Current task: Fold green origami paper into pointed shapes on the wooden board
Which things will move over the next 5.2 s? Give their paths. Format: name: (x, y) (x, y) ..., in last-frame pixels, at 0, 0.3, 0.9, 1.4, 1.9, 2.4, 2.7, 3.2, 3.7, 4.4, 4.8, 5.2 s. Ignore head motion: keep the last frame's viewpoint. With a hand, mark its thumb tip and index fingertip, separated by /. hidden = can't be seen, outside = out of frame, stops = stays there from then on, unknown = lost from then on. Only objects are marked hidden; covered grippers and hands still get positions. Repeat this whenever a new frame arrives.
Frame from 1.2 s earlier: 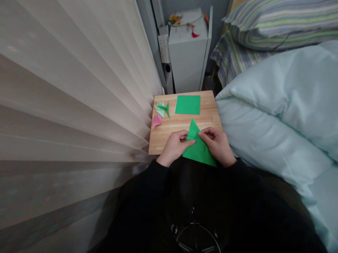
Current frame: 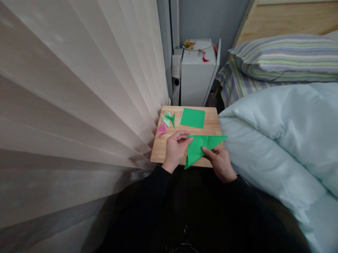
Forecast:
creased green origami paper: (201, 146) (201, 147) (201, 147) (201, 148) (201, 148) (200, 157) (193, 166) (195, 164) (195, 165) (193, 167) (194, 165) (196, 167)
left hand: (194, 138)/(190, 135) (194, 138)/(190, 135) (193, 138)/(193, 135) (193, 138)/(193, 135) (193, 140)/(193, 135) (198, 147)/(196, 146) (203, 150)/(192, 155) (197, 142)/(191, 149) (195, 139)/(191, 145) (183, 132)/(183, 136) (200, 144)/(190, 149) (202, 144)/(192, 152)
right hand: (201, 148)/(201, 147) (201, 147)/(201, 147) (201, 148)/(201, 147) (201, 148)/(200, 147) (204, 145)/(202, 148) (200, 150)/(204, 158) (194, 158)/(198, 165) (196, 155)/(201, 164) (195, 156)/(198, 164) (193, 158)/(197, 167) (195, 155)/(196, 161) (196, 152)/(195, 154)

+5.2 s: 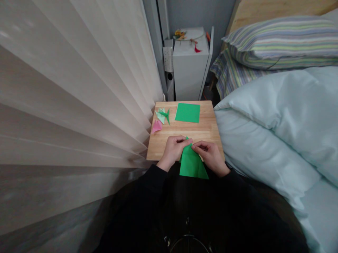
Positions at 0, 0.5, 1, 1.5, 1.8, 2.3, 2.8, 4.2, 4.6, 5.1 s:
creased green origami paper: (192, 163) (188, 149) (200, 154) (194, 144) (195, 145) (194, 145) stops
left hand: (196, 140)/(187, 148) (179, 134)/(178, 129) (198, 147)/(195, 146) (191, 135)/(189, 134) (194, 137)/(190, 135) (192, 136)/(188, 134) (192, 136)/(188, 137) (178, 127)/(177, 129) (187, 132)/(185, 134) (182, 128)/(181, 134)
right hand: (191, 147)/(190, 149) (197, 149)/(197, 152) (198, 141)/(202, 133) (196, 143)/(200, 137) (198, 140)/(202, 142) (196, 141)/(201, 141) (196, 141)/(202, 141) (195, 143)/(202, 148) stops

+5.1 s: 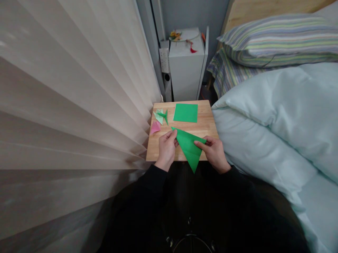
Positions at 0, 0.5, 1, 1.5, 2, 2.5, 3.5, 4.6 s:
creased green origami paper: (191, 147) (191, 147) (192, 143) (178, 137) (185, 145) (190, 146) (185, 133) (185, 134)
left hand: (180, 128)/(179, 134) (175, 127)/(177, 132) (172, 125)/(179, 131) (177, 125)/(172, 130) (189, 128)/(186, 137) (198, 133)/(191, 139) (185, 122)/(181, 122) (179, 120)/(179, 124)
right hand: (194, 142)/(201, 147) (192, 143)/(199, 148) (195, 139)/(201, 145) (183, 134)/(185, 137) (187, 126)/(188, 128) (190, 126)/(194, 131) (191, 126)/(197, 132) (191, 128)/(196, 133)

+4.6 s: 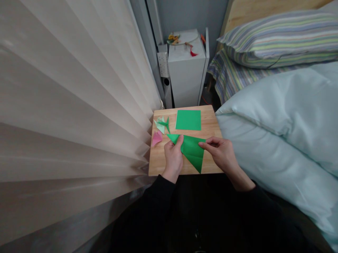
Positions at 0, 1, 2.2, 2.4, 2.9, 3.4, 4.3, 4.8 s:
creased green origami paper: (192, 149) (192, 149) (193, 148) (193, 149) (193, 148) (195, 170) (202, 162) (203, 165)
left hand: (184, 134)/(184, 136) (168, 130)/(172, 135) (170, 130)/(170, 134) (172, 132)/(170, 136) (169, 129)/(172, 134) (199, 146)/(190, 153) (208, 152)/(203, 156) (207, 148)/(206, 149)

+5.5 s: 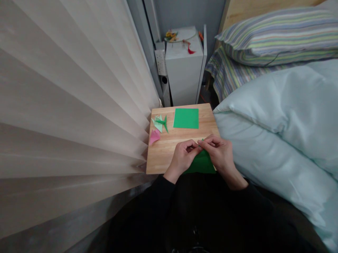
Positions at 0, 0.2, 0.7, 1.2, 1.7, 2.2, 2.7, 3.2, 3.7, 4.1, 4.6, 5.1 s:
creased green origami paper: (202, 162) (201, 163) (196, 162) (199, 160) (208, 153) (215, 145) (203, 153) (191, 151) (195, 153) (194, 152) (191, 149) (192, 148)
left hand: (205, 147)/(198, 153) (206, 147)/(199, 153) (197, 141)/(192, 151) (198, 142)/(197, 145) (201, 146)/(200, 149) (194, 145)/(192, 144) (204, 152)/(195, 129) (193, 139)/(188, 143) (181, 133)/(179, 135) (179, 133)/(176, 134) (172, 132)/(169, 136) (170, 131)/(166, 134)
right hand: (198, 140)/(202, 147) (200, 138)/(203, 145) (196, 143)/(198, 145) (199, 141)/(202, 146) (212, 131)/(216, 137) (226, 124)/(228, 130) (209, 131)/(208, 136) (197, 145)/(200, 151) (198, 143)/(200, 147) (199, 144)/(200, 147) (198, 143)/(201, 145) (199, 141)/(202, 142)

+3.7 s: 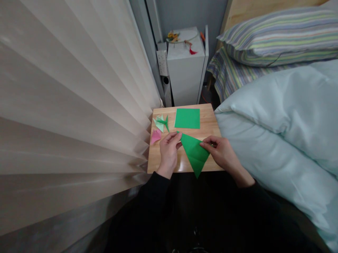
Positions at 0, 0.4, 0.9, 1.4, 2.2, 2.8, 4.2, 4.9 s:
creased green origami paper: (196, 153) (196, 152) (193, 149) (193, 148) (195, 147) (204, 147) (195, 143) (200, 145)
left hand: (183, 133)/(180, 135) (180, 132)/(177, 134) (174, 131)/(170, 135) (172, 131)/(168, 134) (191, 137)/(189, 133) (189, 138)/(183, 133) (186, 135)/(187, 140) (204, 150)/(201, 136)
right hand: (200, 143)/(202, 147) (200, 143)/(202, 147) (200, 143)/(203, 144) (200, 141)/(204, 142) (202, 140)/(202, 133) (206, 139)/(204, 134) (203, 140)/(205, 140) (198, 145)/(206, 150)

